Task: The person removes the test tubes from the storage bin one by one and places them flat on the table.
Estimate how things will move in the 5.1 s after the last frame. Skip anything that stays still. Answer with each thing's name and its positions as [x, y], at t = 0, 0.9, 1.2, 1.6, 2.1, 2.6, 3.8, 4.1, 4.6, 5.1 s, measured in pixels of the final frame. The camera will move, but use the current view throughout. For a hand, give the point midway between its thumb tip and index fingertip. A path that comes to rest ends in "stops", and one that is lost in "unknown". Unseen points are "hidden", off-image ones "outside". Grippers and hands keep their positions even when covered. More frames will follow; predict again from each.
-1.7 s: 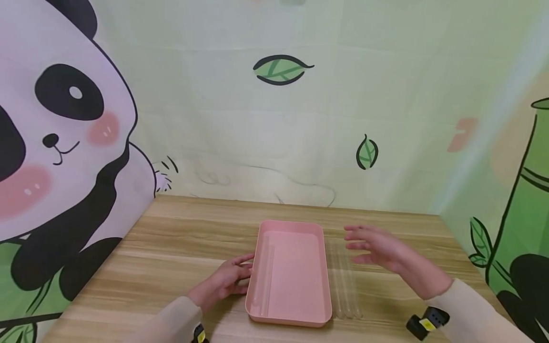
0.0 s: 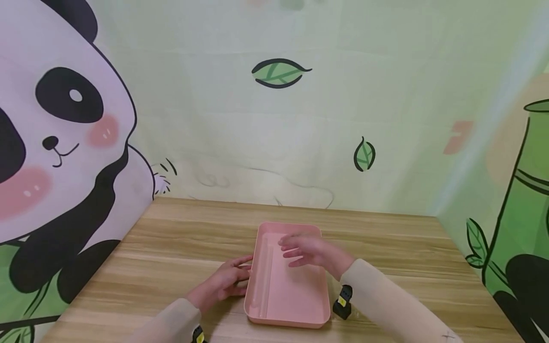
clear glass test tube: [266, 280] [266, 280] [266, 280] [266, 280] [266, 280] [265, 279] [268, 275] [272, 270] [284, 265] [298, 265]
right hand: [277, 237] [270, 246] [267, 249] [264, 253] [263, 256] [263, 257] [268, 252] [272, 245] [281, 235] [292, 233]

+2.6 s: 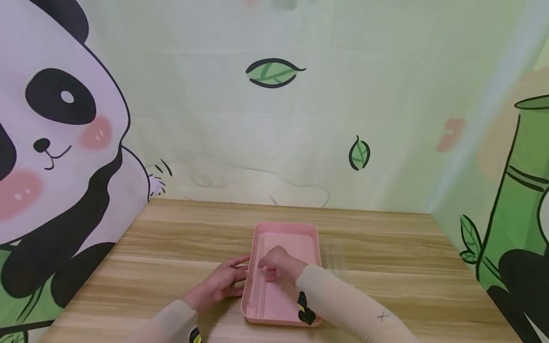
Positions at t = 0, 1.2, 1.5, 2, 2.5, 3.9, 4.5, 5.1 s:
clear glass test tube: [262, 279] [265, 275] [269, 269] [281, 265] [295, 265] [340, 263] [355, 266] [355, 271]
right hand: [260, 257] [265, 252] [268, 245] [277, 235] [289, 233] [330, 232] [342, 236] [344, 243]

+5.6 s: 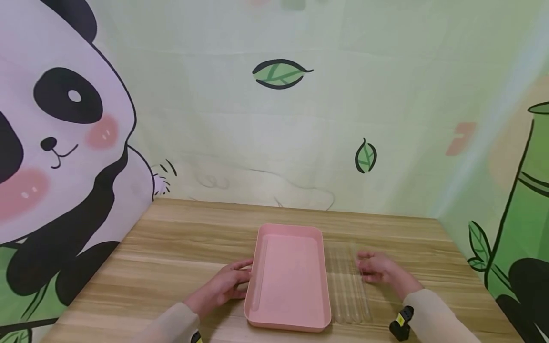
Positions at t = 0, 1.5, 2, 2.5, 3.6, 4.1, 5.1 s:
right hand: [348, 252] [345, 254] [345, 253] [349, 252] [319, 235] [291, 234] [271, 236]

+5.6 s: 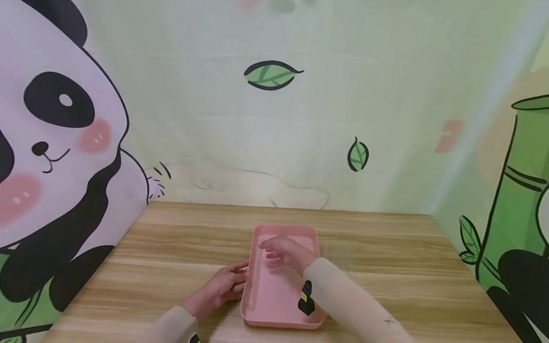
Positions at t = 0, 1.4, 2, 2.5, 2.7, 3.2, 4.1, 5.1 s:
clear glass test tube: [255, 273] [255, 274] [256, 271] [259, 268] [262, 265] [267, 263] [290, 271] [331, 283]
right hand: [260, 240] [252, 253] [257, 247] [262, 243] [263, 242] [267, 240] [284, 246] [319, 254]

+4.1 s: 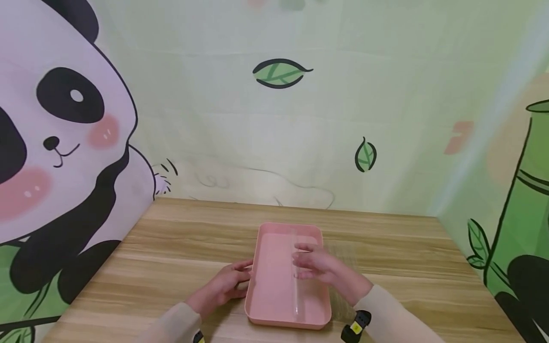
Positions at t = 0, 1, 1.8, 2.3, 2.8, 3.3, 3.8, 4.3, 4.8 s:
clear glass test tube: [295, 271] [336, 283] [361, 282] [369, 278] stops
right hand: [289, 245] [324, 254] [346, 255] [352, 251] [354, 249] [354, 251] stops

